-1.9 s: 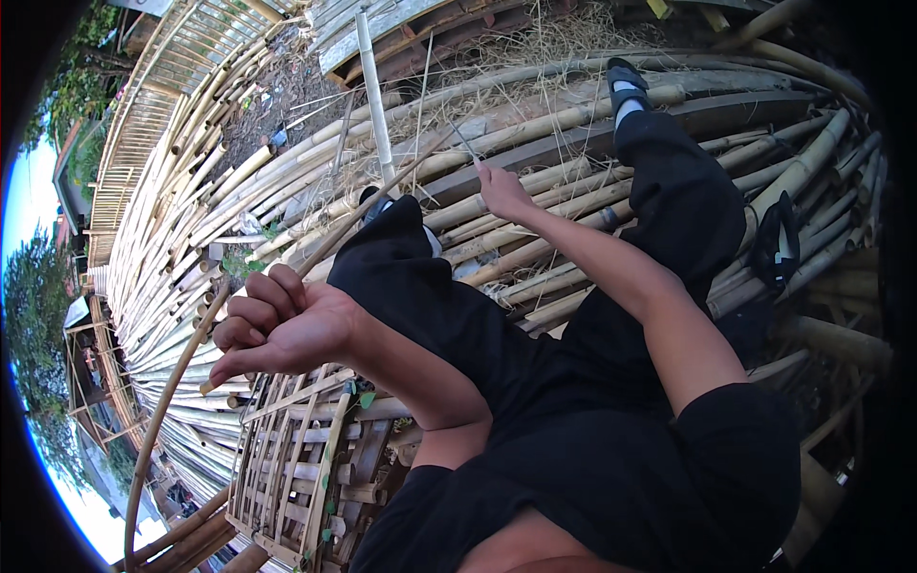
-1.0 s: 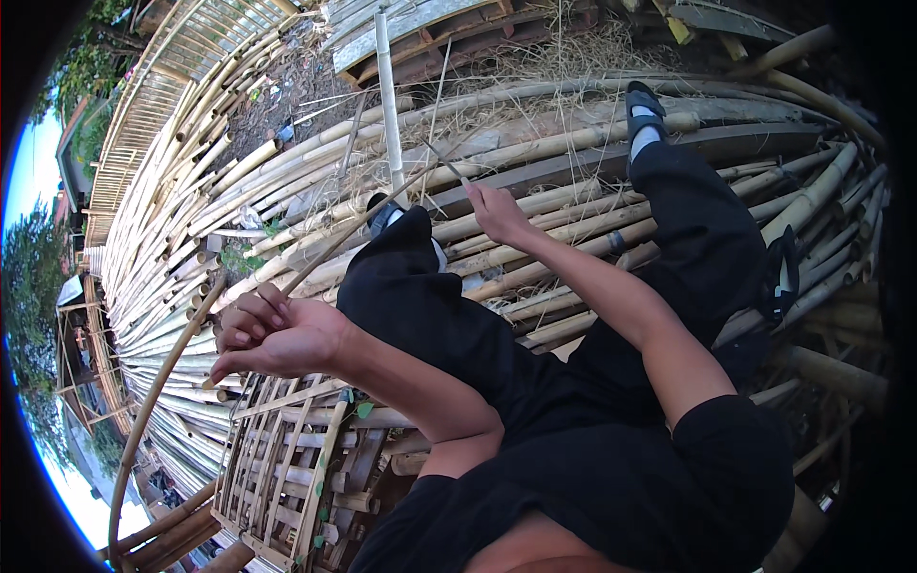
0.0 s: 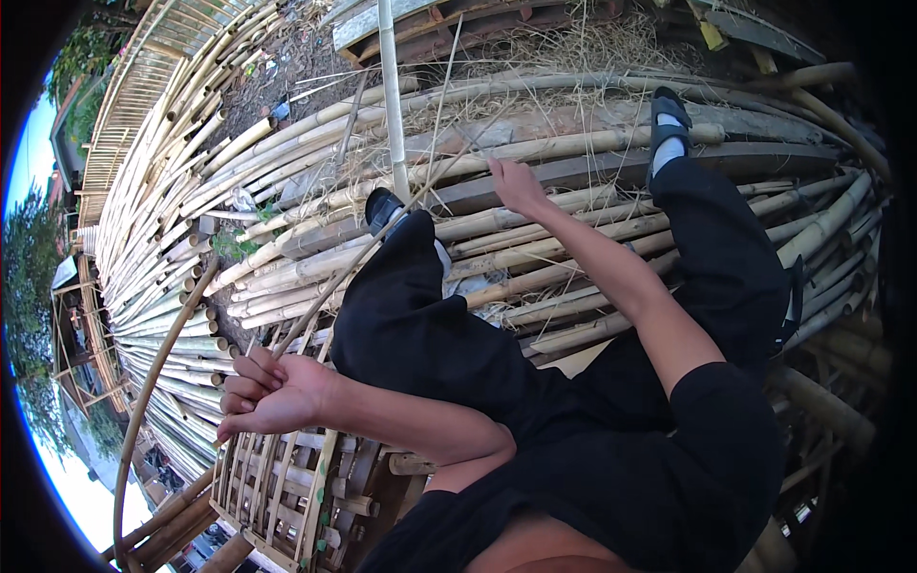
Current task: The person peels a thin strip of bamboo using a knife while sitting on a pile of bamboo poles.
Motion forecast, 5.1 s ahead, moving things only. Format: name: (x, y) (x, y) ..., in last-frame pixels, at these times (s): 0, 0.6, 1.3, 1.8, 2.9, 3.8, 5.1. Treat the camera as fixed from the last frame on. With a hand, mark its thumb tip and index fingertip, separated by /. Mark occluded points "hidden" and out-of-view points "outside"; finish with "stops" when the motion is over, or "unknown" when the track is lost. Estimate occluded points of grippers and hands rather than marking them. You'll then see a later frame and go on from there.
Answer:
knife with black handle: (480, 152) (465, 161) (500, 137) (509, 126) (517, 119) (542, 110) (498, 132)
long thin bamboo strip: (361, 258) (366, 250) (373, 241) (373, 233) hidden (394, 242) (379, 229)
right hand: (492, 161)/(496, 170) (484, 163)/(490, 170) (506, 148)/(514, 159) (516, 132)/(523, 141) (524, 122)/(538, 128) (538, 121)/(548, 124) (509, 141)/(518, 142)

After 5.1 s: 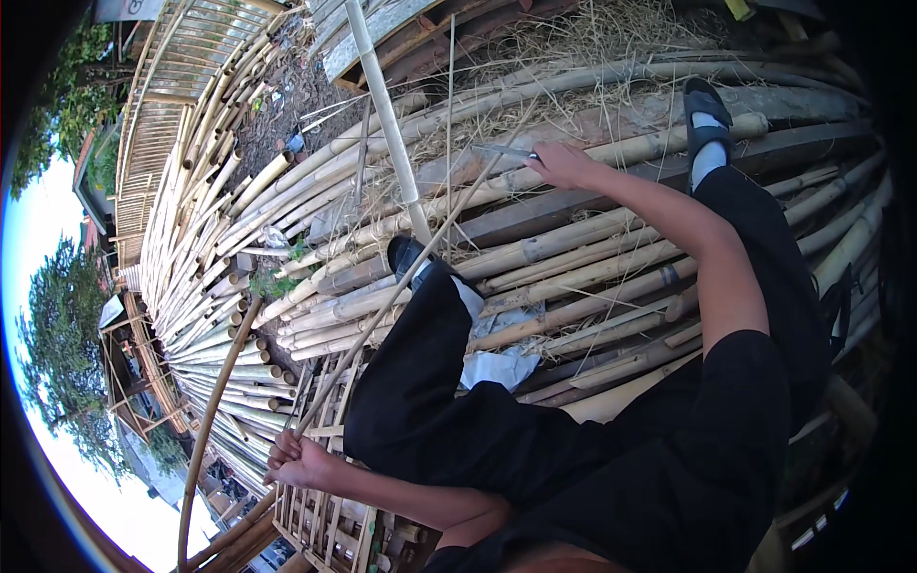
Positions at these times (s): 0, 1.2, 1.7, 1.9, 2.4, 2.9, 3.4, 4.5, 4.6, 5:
knife with black handle: (517, 152) (506, 160) (509, 173) (552, 118) (577, 93) (538, 170) (557, 169) (524, 317) (491, 341) (489, 325)
long thin bamboo strip: (403, 282) (402, 275) (405, 276) (405, 284) (408, 288) (383, 315) (357, 435) (363, 544) (367, 542) (384, 551)
left hand: (262, 486)/(284, 467) (258, 466)/(278, 455) (260, 475)/(281, 457) (259, 474)/(281, 456) (260, 475)/(280, 457) (262, 474)/(281, 456) (260, 523)/(291, 508) (303, 562)/(342, 550) (309, 564)/(346, 548) outside/(360, 562)
right hand: (531, 161)/(541, 159) (527, 162)/(536, 162) (526, 170)/(537, 167) (551, 138)/(564, 138) (582, 110)/(593, 116) (555, 178)/(568, 185) (574, 178)/(597, 176) (554, 347)/(564, 362) (532, 372)/(545, 380) (515, 357)/(530, 351)

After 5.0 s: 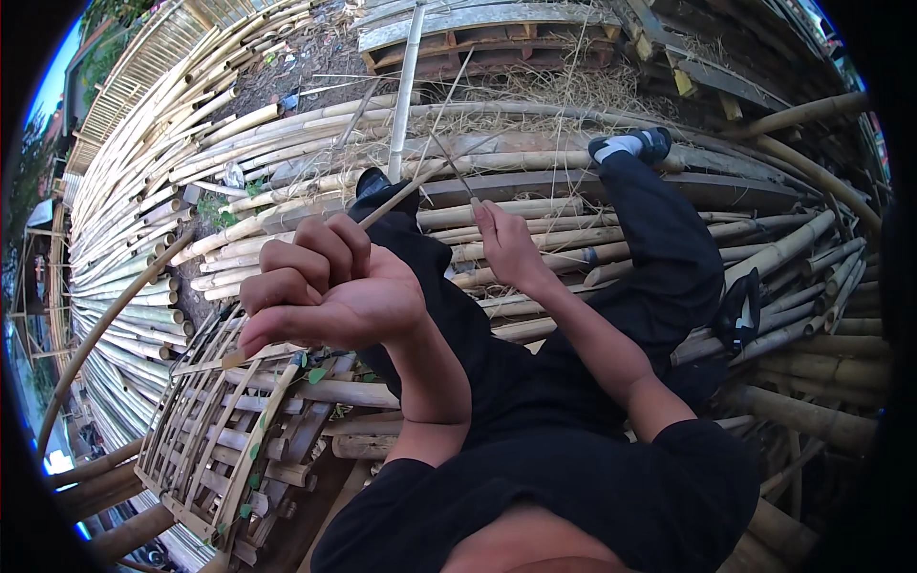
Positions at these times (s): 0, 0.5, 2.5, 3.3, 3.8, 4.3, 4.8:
knife with black handle: (463, 182) (455, 186) (470, 177) (464, 169) (533, 190) (511, 172) (587, 97)
long thin bamboo strip: (384, 209) (397, 193) (416, 183) (422, 182) (418, 201) (406, 270) (408, 246)
left hand: (234, 351)/(305, 293) (201, 344)/(278, 295) (198, 340)/(277, 292) (192, 336)/(269, 288) (186, 401)/(254, 343) (185, 571)/(232, 536) (172, 476)/(186, 442)
right hand: (479, 209)/(485, 224) (467, 212)/(472, 226) (476, 193)/(475, 210) (473, 190)/(467, 202) (519, 195)/(505, 213) (486, 175)/(484, 193) (555, 96)/(542, 103)

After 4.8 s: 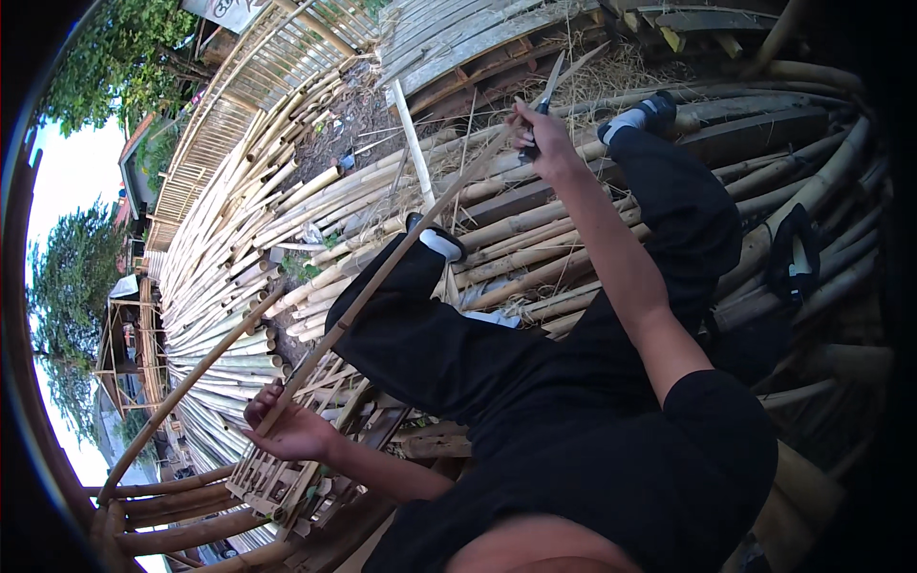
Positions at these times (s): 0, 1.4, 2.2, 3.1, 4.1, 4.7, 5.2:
knife with black handle: (549, 90) (466, 61) (395, 237) (451, 219) (491, 219) (483, 217) (514, 213)
long thin bamboo strip: (405, 246) (478, 63) (343, 226) (345, 202) (370, 198) (379, 194) (383, 200)
left hand: (240, 423)/(256, 399) (445, 253)/(458, 247) (181, 295)/(233, 261) (173, 258)/(234, 249) (163, 250)/(226, 239) (199, 237)/(259, 227) (199, 240)/(257, 242)
right hand: (521, 101)/(513, 111) (477, 87)/(476, 81) (438, 239)/(405, 203) (461, 241)/(473, 250) (503, 238)/(507, 254) (500, 236)/(505, 254) (523, 230)/(525, 243)

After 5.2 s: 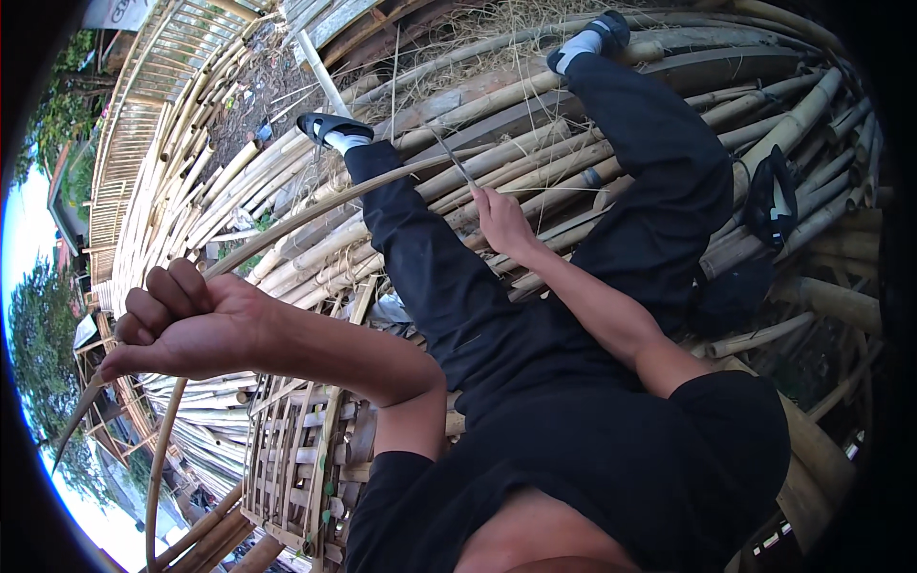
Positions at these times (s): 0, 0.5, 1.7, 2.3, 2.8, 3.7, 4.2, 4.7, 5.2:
knife with black handle: (461, 169) (455, 166) (439, 189) (430, 185) (464, 178) (451, 172) (482, 170) (475, 171) (465, 168)
long thin bamboo strip: (298, 219) (300, 225) (310, 253) (304, 257) (310, 244) (308, 250) (314, 239) (310, 242) (316, 223)
left hand: (100, 378)/(160, 342) (108, 381)/(161, 345) (140, 407)/(177, 370) (138, 418)/(174, 375) (122, 398)/(163, 350) (126, 417)/(167, 370) (126, 407)/(169, 364) (135, 419)/(164, 379) (108, 401)/(126, 378)
right hand: (475, 189)/(480, 202) (462, 196)/(477, 201) (449, 208)/(463, 224) (443, 202)/(455, 203) (469, 190)/(479, 194) (467, 189)/(474, 192) (488, 183)/(492, 188) (475, 193)/(478, 198) (468, 188)/(474, 190)

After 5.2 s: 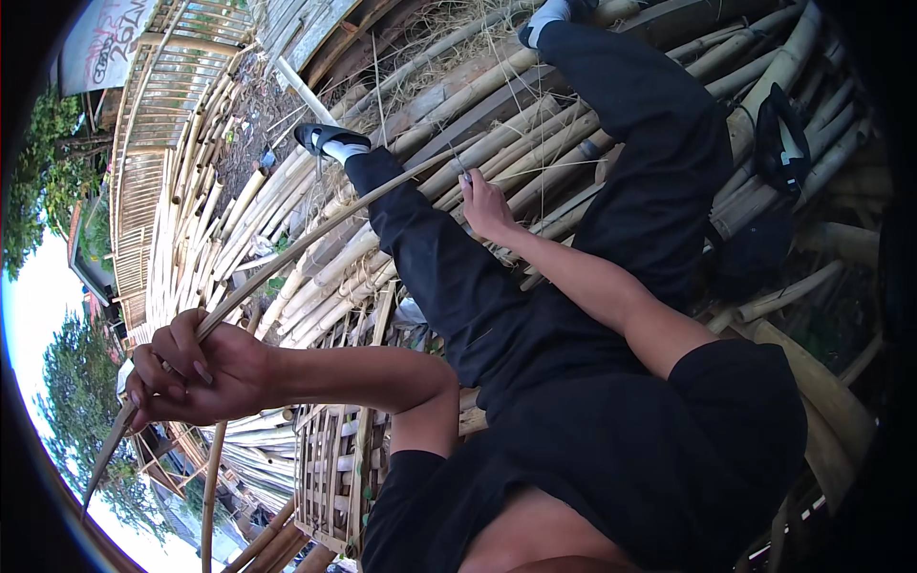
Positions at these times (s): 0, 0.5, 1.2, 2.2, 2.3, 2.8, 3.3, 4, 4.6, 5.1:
knife with black handle: (458, 162) (451, 163) (467, 162) (464, 157) (454, 163) (473, 177) (431, 166) (430, 170) (495, 163) (503, 175)
long thin bamboo strip: (294, 251) (286, 242) (313, 256) (314, 256) (313, 259) (311, 260) (305, 270) (311, 272) stops
left hand: (137, 429)/(148, 408) (127, 421)/(140, 384) (157, 443)/(195, 403) (157, 440)/(193, 405) (159, 437)/(196, 402) (162, 445)/(195, 405) (171, 460)/(200, 414) (180, 457)/(207, 417) stops
right hand: (465, 182)/(472, 182) (457, 184)/(464, 182) (476, 176)/(486, 177) (468, 170)/(471, 184) (461, 173)/(473, 178) (480, 198)/(487, 199) (447, 180)/(457, 176) (450, 179)/(461, 177) (502, 178)/(507, 178) (508, 196)/(512, 194)

